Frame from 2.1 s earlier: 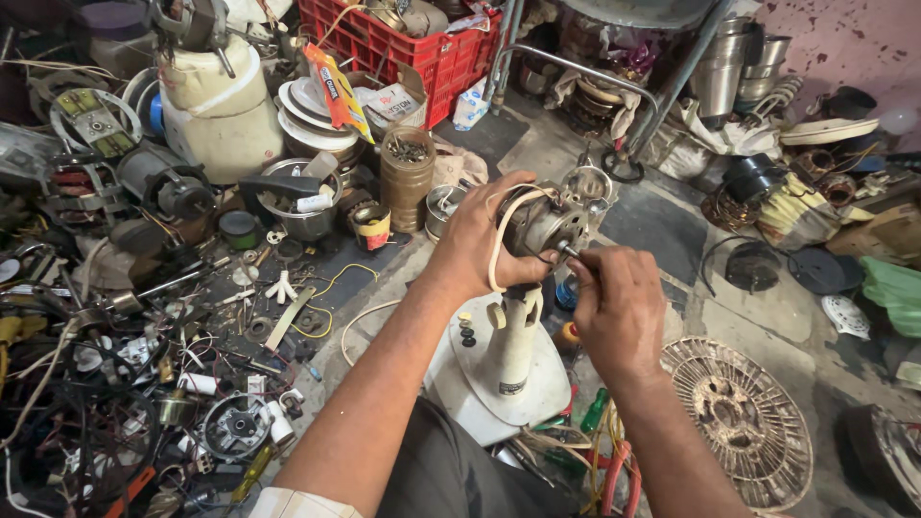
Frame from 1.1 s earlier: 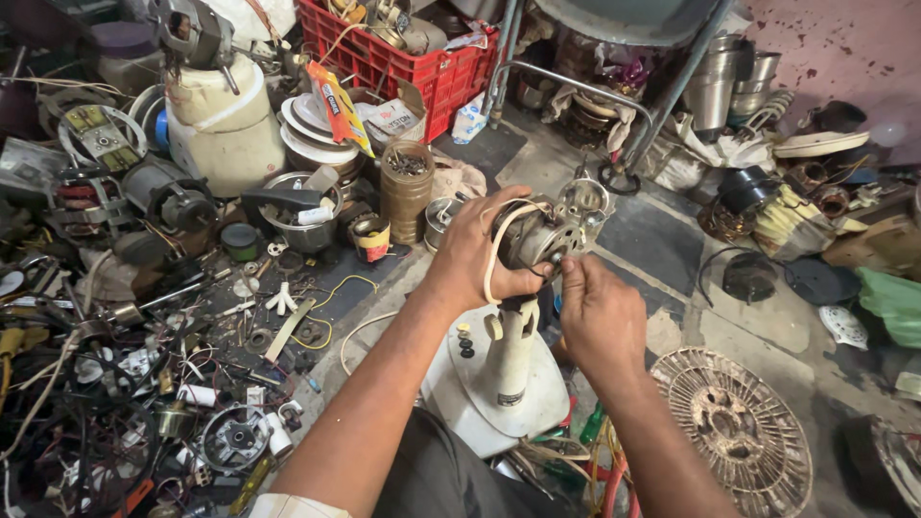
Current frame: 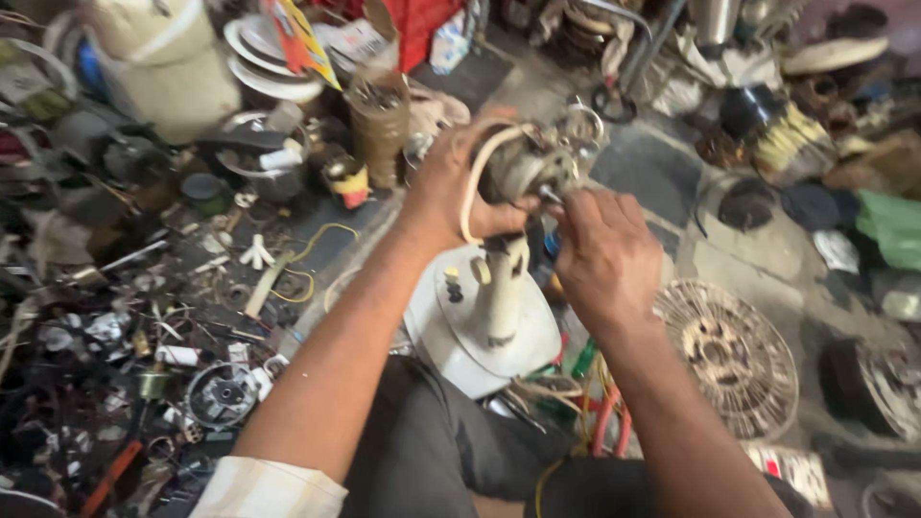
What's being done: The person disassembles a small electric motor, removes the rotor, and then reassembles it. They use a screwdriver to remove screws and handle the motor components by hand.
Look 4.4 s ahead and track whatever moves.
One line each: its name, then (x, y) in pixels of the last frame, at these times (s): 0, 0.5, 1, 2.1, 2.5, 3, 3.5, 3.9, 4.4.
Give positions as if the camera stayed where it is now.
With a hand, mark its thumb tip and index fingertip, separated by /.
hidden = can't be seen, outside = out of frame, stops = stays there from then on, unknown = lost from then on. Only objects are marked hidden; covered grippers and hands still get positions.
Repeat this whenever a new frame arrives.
metal fan motor on white stand: (524, 167) (520, 173) (523, 170) (520, 169) (521, 167) (512, 179) (466, 146) (446, 162) (443, 163)
left hand: (529, 216)/(520, 129) (532, 209)/(514, 127) (528, 210)/(513, 122) (528, 214)/(510, 122) (531, 212)/(514, 123) (525, 216)/(501, 131) (486, 184)/(451, 77) (461, 198)/(437, 112) (464, 200)/(423, 116)
right hand: (560, 212)/(568, 211) (559, 203)/(570, 221) (555, 213)/(567, 205) (553, 212)/(567, 205) (558, 194)/(560, 218) (548, 203)/(562, 229) (594, 286)/(598, 290) (528, 342)/(528, 302) (541, 355)/(538, 332)

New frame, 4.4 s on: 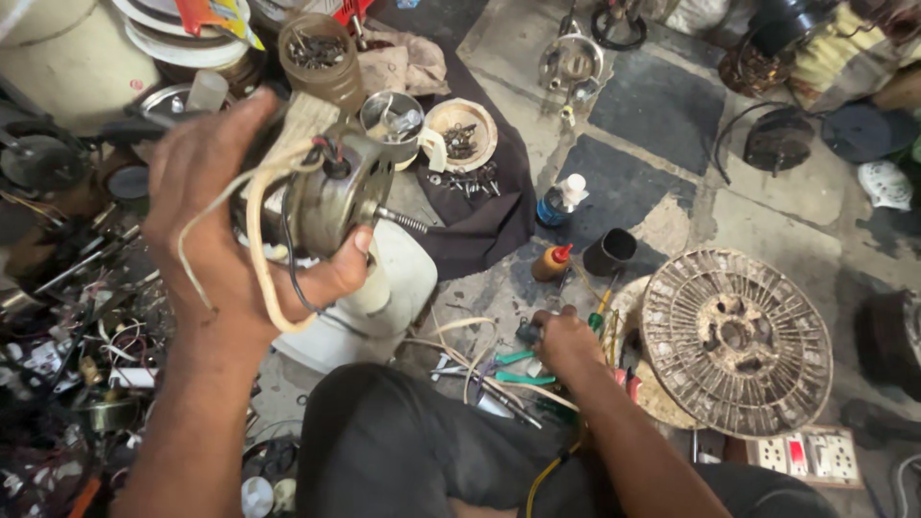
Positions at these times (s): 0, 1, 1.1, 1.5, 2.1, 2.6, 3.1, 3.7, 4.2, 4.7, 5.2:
metal fan motor on white stand: (317, 180) (236, 311) (234, 349) (243, 362) (255, 196) (378, 165) (407, 139) (416, 126) (413, 135) (376, 116) (340, 128)
left hand: (363, 228)/(261, 110) (166, 301)/(145, 264) (120, 313)/(153, 309) (149, 331)/(166, 333) (296, 221)/(197, 134) (420, 182)/(333, 101) (433, 176)/(370, 90) (446, 165)/(379, 77) (448, 171)/(374, 77) (417, 154)/(357, 63) (384, 158)/(285, 56)
right hand: (538, 349)/(535, 320) (430, 220)/(434, 214) (434, 214)/(435, 213) (425, 226)/(424, 222) (579, 266)/(559, 241) (765, 337)/(768, 312) (716, 372)/(718, 358) (714, 373)/(730, 346) (656, 365)/(665, 346) (618, 362)/(616, 351) (619, 363)/(617, 352)

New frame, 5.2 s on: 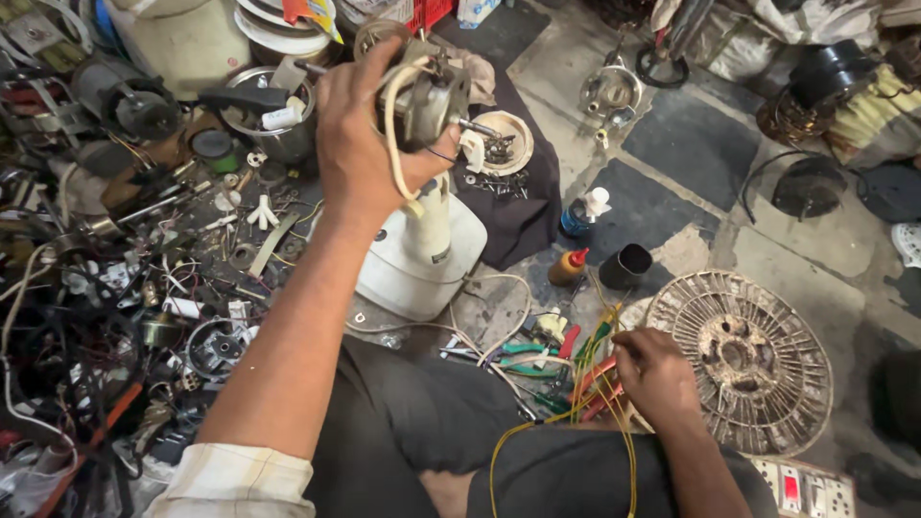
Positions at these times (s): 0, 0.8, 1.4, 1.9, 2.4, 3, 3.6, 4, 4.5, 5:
metal fan motor on white stand: (420, 101) (398, 76) stops
left hand: (447, 130)/(394, 43) (431, 114)/(376, 34) (433, 113)/(375, 36) (434, 113)/(375, 36) (434, 113)/(375, 39) (434, 112)/(378, 34) (435, 114)/(378, 29) stops
right hand: (618, 348)/(617, 339) (500, 230)/(509, 188) (513, 238)/(506, 230) (514, 232)/(510, 210) (480, 226)/(465, 203) (488, 217)/(477, 196) (506, 214)/(497, 196) (503, 196)/(505, 189) (524, 195)/(530, 195) (526, 194)/(524, 188)

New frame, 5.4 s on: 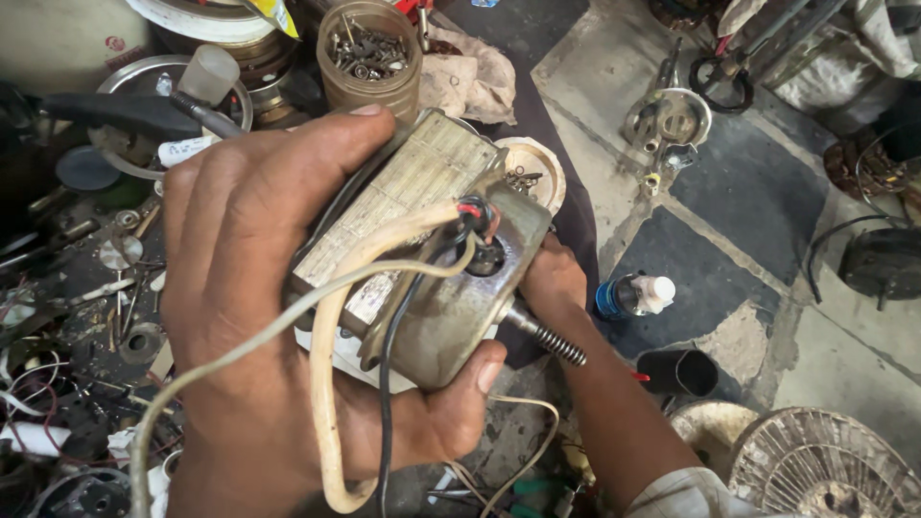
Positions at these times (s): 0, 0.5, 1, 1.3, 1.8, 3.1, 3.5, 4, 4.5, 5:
metal fan motor on white stand: (420, 252) (425, 245) (421, 263) (417, 268) (420, 276) (429, 281) (415, 278) (414, 272) (417, 274) (418, 287)
left hand: (501, 342)/(363, 127) (498, 332)/(364, 127) (486, 347)/(351, 140) (478, 347)/(352, 142) (480, 353)/(353, 142) (507, 350)/(361, 165) (478, 351)/(346, 160) (483, 350)/(337, 165) (483, 356)/(347, 149) (494, 369)/(356, 162)
right hand: (518, 256)/(524, 242) (515, 257)/(517, 245) (525, 251)/(532, 249) (533, 259)/(534, 250) (537, 253)/(537, 251) (442, 238)/(446, 223) (501, 309)/(516, 279) (505, 331)/(505, 316) (509, 341)/(505, 314) (508, 318)/(502, 301)

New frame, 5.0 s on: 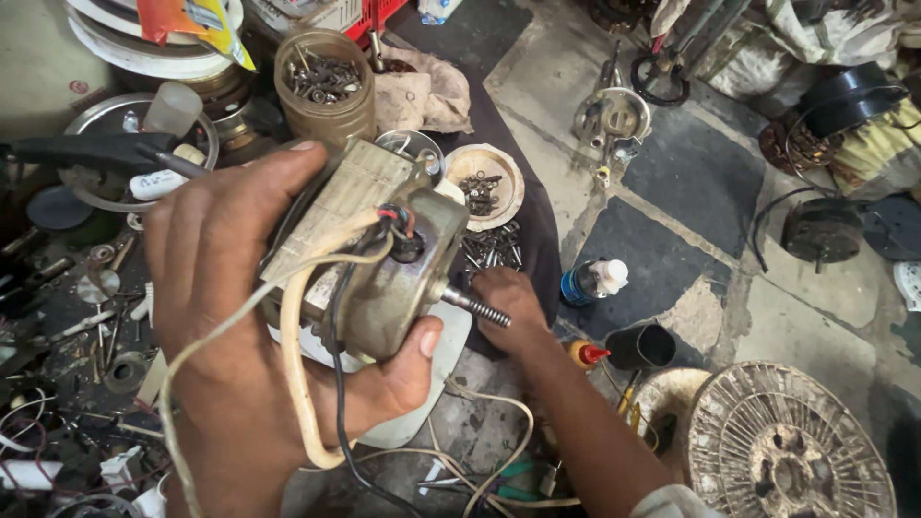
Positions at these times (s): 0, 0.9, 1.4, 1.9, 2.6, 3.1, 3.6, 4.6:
metal fan motor on white stand: (367, 252) (369, 235) (364, 236) (361, 242) (365, 232) (368, 233) (369, 238) (369, 245)
left hand: (439, 316)/(306, 156) (441, 306)/(311, 145) (436, 306)/(308, 145) (436, 316)/(304, 150) (445, 301)/(306, 139) (432, 292)/(307, 142) (439, 306)/(299, 145) (441, 313)/(305, 150)
right hand: (484, 304)/(477, 289) (492, 338)/(479, 302) (493, 344)/(474, 312) (495, 307)/(481, 283) (488, 266)/(480, 240) (488, 296)/(493, 288) (484, 265)/(486, 255) (491, 240)/(498, 236)

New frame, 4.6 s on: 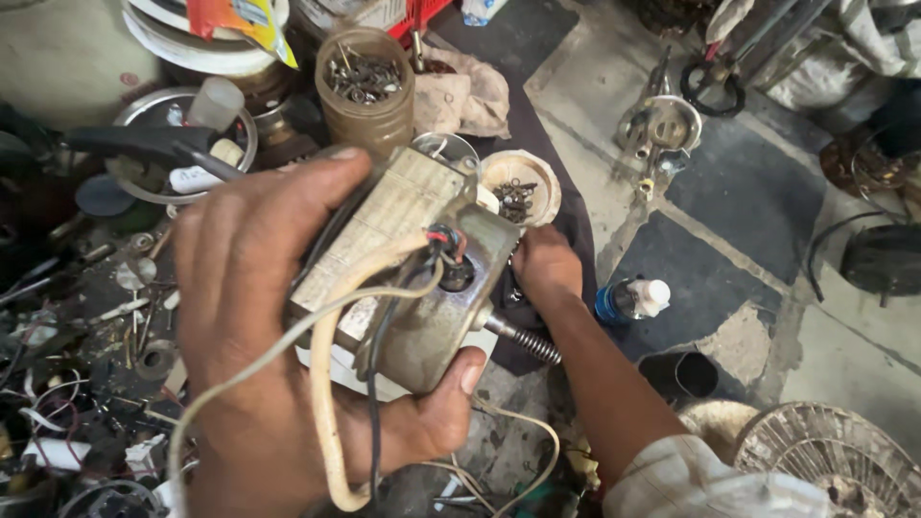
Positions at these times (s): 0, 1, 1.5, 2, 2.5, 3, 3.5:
metal fan motor on white stand: (406, 270) (391, 284) (391, 278) (390, 276) (400, 271) (397, 292) (399, 256)
shallow cream dish of screws: (518, 191) (518, 191) (518, 191) (518, 191) (518, 191) (532, 187) (585, 262)
left hand: (480, 349)/(342, 161) (458, 366)/(323, 171) (463, 353)/(326, 159) (458, 351)/(325, 154) (462, 338)/(331, 164) (465, 347)/(338, 190) (461, 339)/(330, 162)
right hand: (521, 247)/(529, 242) (596, 336)/(585, 336) (575, 339)/(573, 321) (547, 273)/(551, 276) (536, 254)/(542, 243) (543, 211)/(545, 225) (559, 301)/(555, 301)

